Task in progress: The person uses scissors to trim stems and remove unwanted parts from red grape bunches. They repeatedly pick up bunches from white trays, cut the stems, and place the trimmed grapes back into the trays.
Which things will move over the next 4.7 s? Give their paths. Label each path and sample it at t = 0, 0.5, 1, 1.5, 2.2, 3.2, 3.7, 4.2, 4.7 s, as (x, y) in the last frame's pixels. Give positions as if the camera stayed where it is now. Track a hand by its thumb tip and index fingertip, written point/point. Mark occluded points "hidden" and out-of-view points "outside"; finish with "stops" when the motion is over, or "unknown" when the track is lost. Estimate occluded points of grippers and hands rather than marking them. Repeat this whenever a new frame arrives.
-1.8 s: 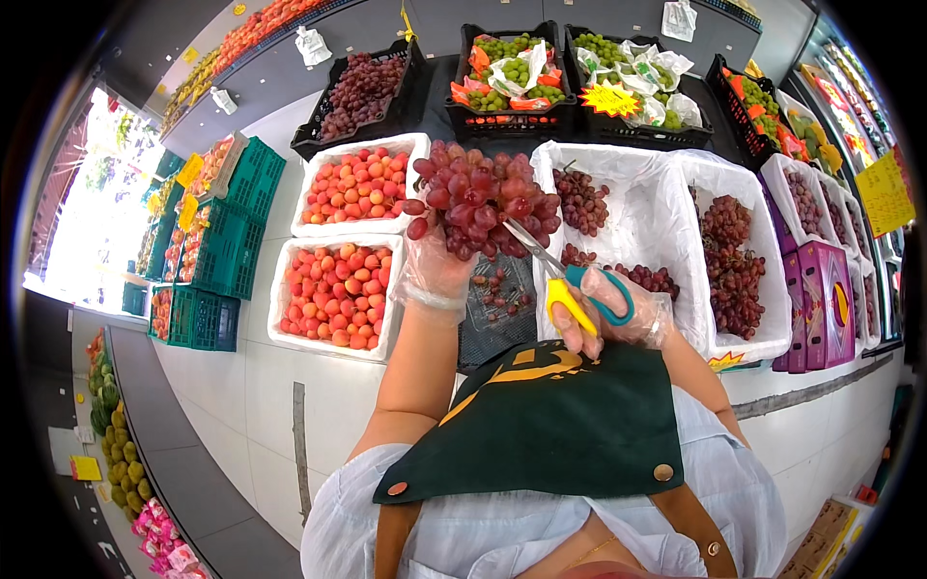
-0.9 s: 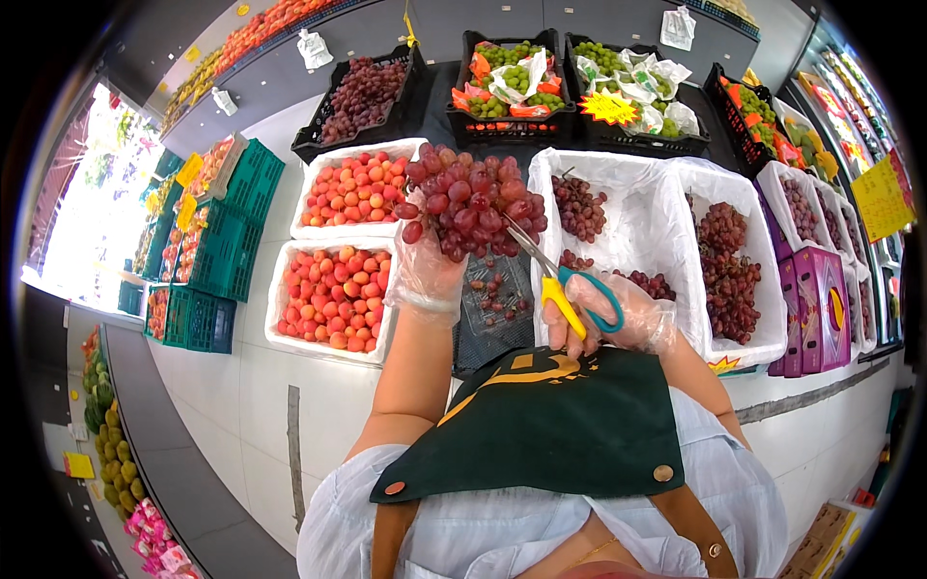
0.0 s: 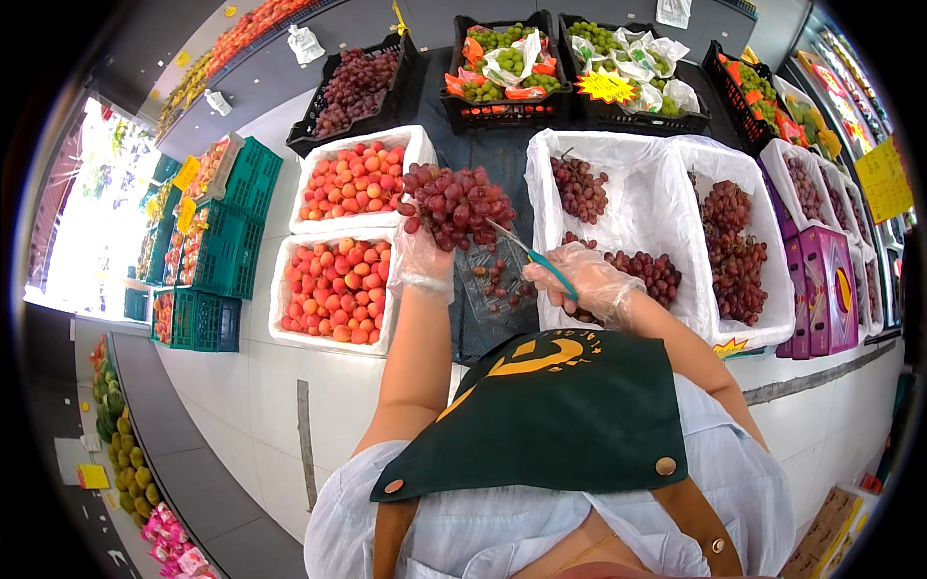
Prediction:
scissors with yellow and teal handles: (533, 256) (555, 252) (584, 248) (599, 251) (619, 263) (736, 306) (736, 313) (726, 310) (728, 320)
large red grape bunch: (455, 204) (447, 193) (453, 191) (429, 219) (499, 210) (650, 200) (640, 211) (636, 199) (636, 199)
left hand: (411, 192)/(429, 173) (403, 180)/(425, 163) (389, 172)/(415, 135) (401, 162)/(452, 121) (470, 187)/(424, 133) (611, 168)/(608, 173) (616, 188)/(617, 185) (589, 175)/(590, 173) (597, 172)/(587, 170)
right hand: (526, 266)/(547, 291) (548, 266)/(570, 289) (576, 263)/(585, 279) (592, 268)/(597, 284) (610, 278)/(612, 294) (729, 309)/(720, 322) (726, 318)/(721, 331) (716, 315)/(711, 324) (718, 321)/(714, 332)

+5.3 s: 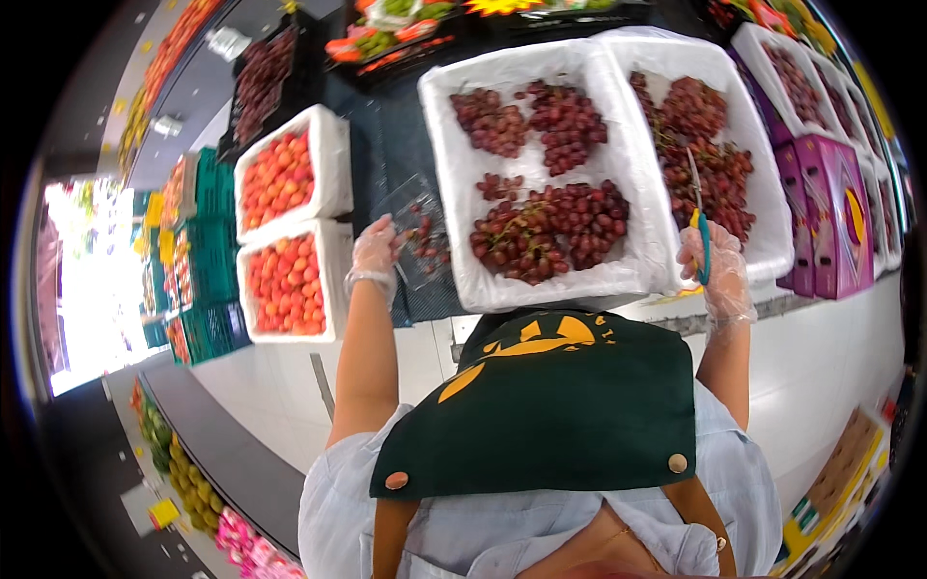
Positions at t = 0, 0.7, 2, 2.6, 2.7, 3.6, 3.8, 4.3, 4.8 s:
scissors with yellow and teal handles: (700, 220) (722, 272) (774, 213) (786, 237) (787, 236) (770, 223) (767, 223) (743, 194) (766, 217)
clear plastic clamshell with loose grapes: (417, 232) (417, 232) (530, 164) (528, 157) (532, 152) (591, 75) (592, 79) (647, 204) (718, 207)
left hand: (391, 225)/(389, 216) (422, 268)/(412, 259) (516, 208)/(491, 192) (564, 160)/(556, 138) (561, 157)/(553, 139) (609, 110)/(610, 100) (593, 116)/(588, 115) (644, 263)/(649, 256) (700, 255)/(724, 238)
right hand: (688, 228)/(684, 240) (710, 274)/(706, 283) (767, 223)/(771, 235) (778, 243)/(780, 255) (779, 242)/(780, 256) (763, 232)/(767, 244) (760, 235)/(765, 248) (733, 211)/(732, 221) (760, 222)/(754, 219)

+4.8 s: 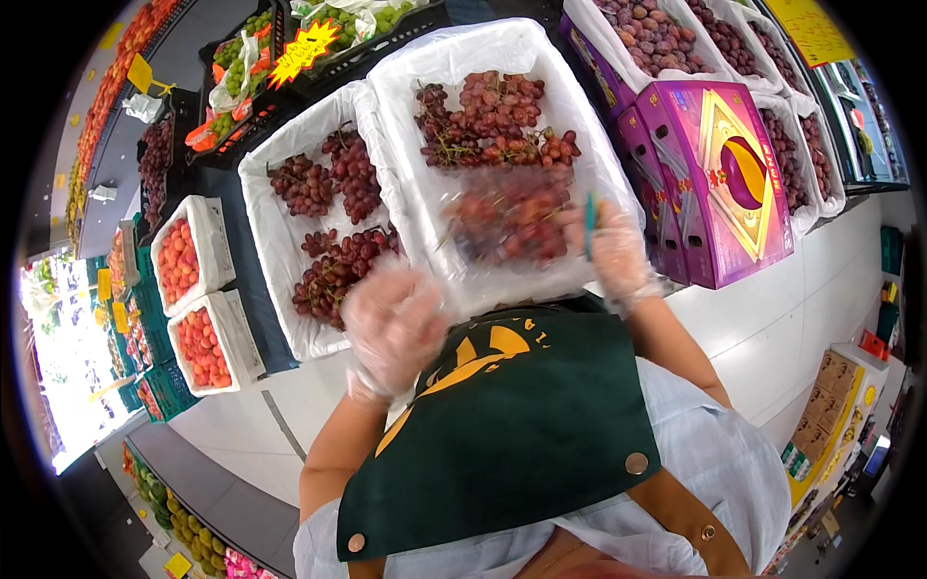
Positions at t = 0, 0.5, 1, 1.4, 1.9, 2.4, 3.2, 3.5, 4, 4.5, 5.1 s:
scissors with yellow and teal handles: (589, 211) (755, 212) (777, 225) (817, 246) (791, 237) (777, 240) (730, 216) (712, 219) (704, 224) (558, 274) (509, 282)
clear plastic clamshell with loose grapes: (504, 221) (662, 171) (720, 172) stops
dark red grape bunch with green stem: (452, 143) (452, 143) (452, 143) (452, 143) (452, 143) (455, 145) (348, 109) (322, 163) (301, 191) (404, 209) (417, 217)
left hand: (429, 302)/(436, 285) (503, 202)/(503, 183) (491, 208)/(490, 193) (478, 199)/(478, 192) (441, 175)/(433, 172) (447, 157)/(441, 151) (298, 97)/(354, 56) (250, 149)/(293, 89) (221, 178)/(273, 102) (301, 211)/(395, 105) (347, 183)/(410, 120)
right hand: (578, 221)/(572, 218) (719, 211)/(725, 216) (756, 220)/(754, 225) (817, 239)/(805, 233) (776, 233)/(766, 229) (755, 237)/(751, 231) (709, 224)/(701, 220) (690, 234)/(686, 223) (680, 242)/(678, 229) (571, 300)/(532, 314) (538, 292)/(512, 337)

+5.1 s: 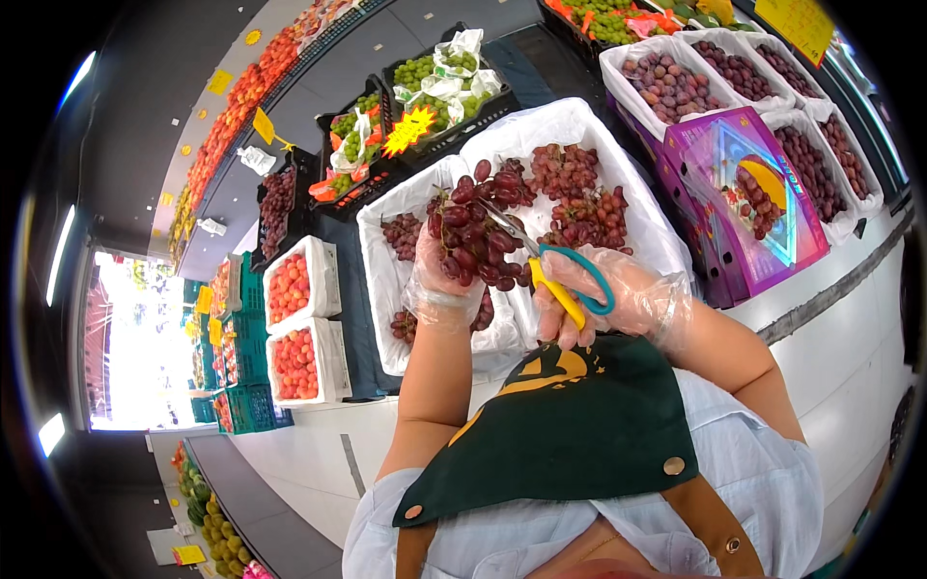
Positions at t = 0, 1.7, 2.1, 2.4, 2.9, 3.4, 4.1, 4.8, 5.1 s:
scissors with yellow and teal handles: (535, 252) (760, 244) (775, 238) (773, 232) (744, 224) (762, 209) (768, 205) (773, 218) (761, 224)
dark red grape bunch with green stem: (482, 224) (754, 192) (759, 186) (721, 165) (715, 159) (742, 152) (738, 157) (696, 127) (679, 124)
left hand: (439, 202)/(479, 168) (726, 185)/(730, 189) (725, 169)/(724, 169) (678, 134)/(705, 141) (672, 127)/(702, 138) (696, 132)/(698, 159) (700, 128)/(710, 142) (659, 103)/(683, 100) (639, 103)/(664, 93)
right hand: (548, 249)/(545, 306) (753, 261)/(747, 266) (775, 248)/(765, 270) (775, 241)/(767, 266) (749, 239)/(742, 267) (777, 210)/(758, 269) (776, 206)/(755, 247) (784, 215)/(762, 243) (761, 239)/(754, 243)

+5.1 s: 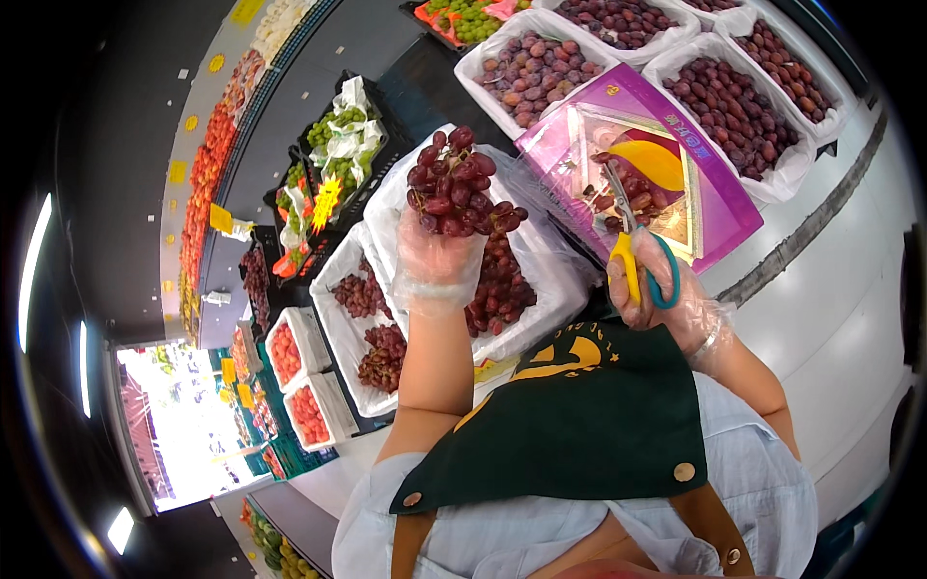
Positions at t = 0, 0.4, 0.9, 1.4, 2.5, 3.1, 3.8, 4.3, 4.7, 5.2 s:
scissors with yellow and teal handles: (632, 234) (610, 244) (515, 282) (580, 238) (617, 227) (559, 282) (554, 263) (585, 242) (610, 228) (602, 223)
dark red grape bunch with green stem: (458, 185) (433, 206) (443, 206) (517, 166) (402, 187) (422, 199) (453, 196) (504, 211) (507, 210) (512, 215)
left hand: (421, 175)/(453, 140) (401, 200)/(423, 164) (451, 219)/(432, 192) (484, 168)/(481, 154) (381, 185)/(396, 143) (376, 192)/(398, 158) (382, 182)/(444, 146) (469, 185)/(502, 168) (472, 180)/(506, 163) (469, 185)/(512, 170)
right hand: (631, 255)/(623, 262) (613, 259)/(600, 269) (517, 285)/(525, 327) (584, 235)/(577, 279) (627, 220)/(607, 248) (568, 287)/(563, 322) (553, 289)/(566, 314) (583, 273)/(608, 277) (626, 269)/(658, 241) (636, 248)/(650, 224)

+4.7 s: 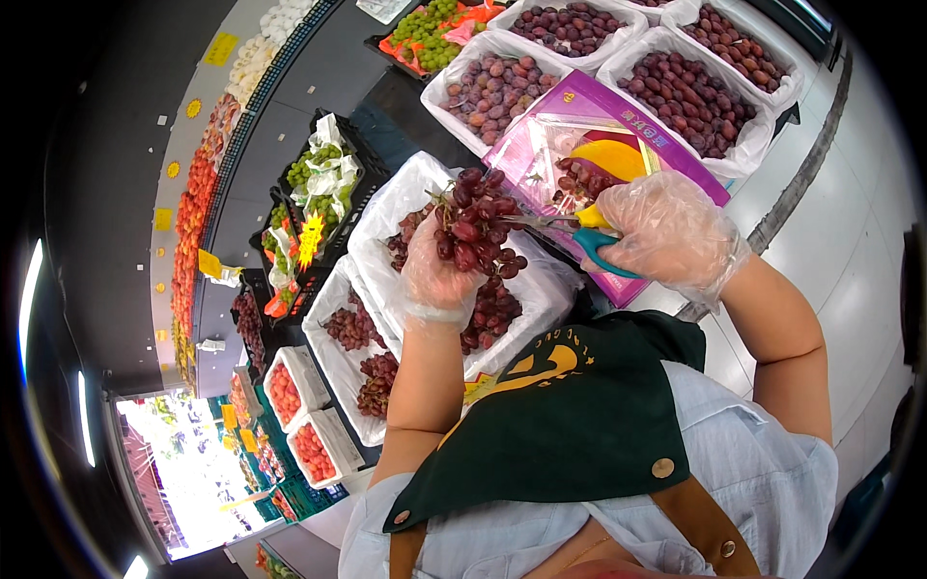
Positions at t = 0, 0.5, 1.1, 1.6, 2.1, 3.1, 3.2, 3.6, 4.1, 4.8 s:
scissors with yellow and teal handles: (577, 224) (568, 220) (577, 243) (604, 235) (622, 241) (611, 251) (607, 250) (605, 248) (631, 234) (662, 228)
dark red grape bunch with green stem: (479, 223) (485, 227) (500, 221) (524, 213) (492, 200) (513, 214) (514, 215) (515, 217) (489, 205) (450, 243)
left hand: (443, 199)/(474, 178) (442, 204)/(480, 185) (465, 197)/(501, 178) (491, 183)/(522, 169) (459, 184)/(488, 162) (475, 189)/(515, 168) (475, 190)/(516, 170) (473, 193)/(513, 175) (448, 197)/(478, 170) (393, 230)/(424, 192)
right hand: (597, 260)/(626, 229) (604, 238)/(614, 214) (575, 272)/(606, 270) (605, 267)/(633, 249) (616, 267)/(636, 269) (614, 286)/(632, 269) (611, 287)/(630, 273) (607, 285)/(628, 273) (624, 264)/(648, 258) (656, 255)/(676, 252)

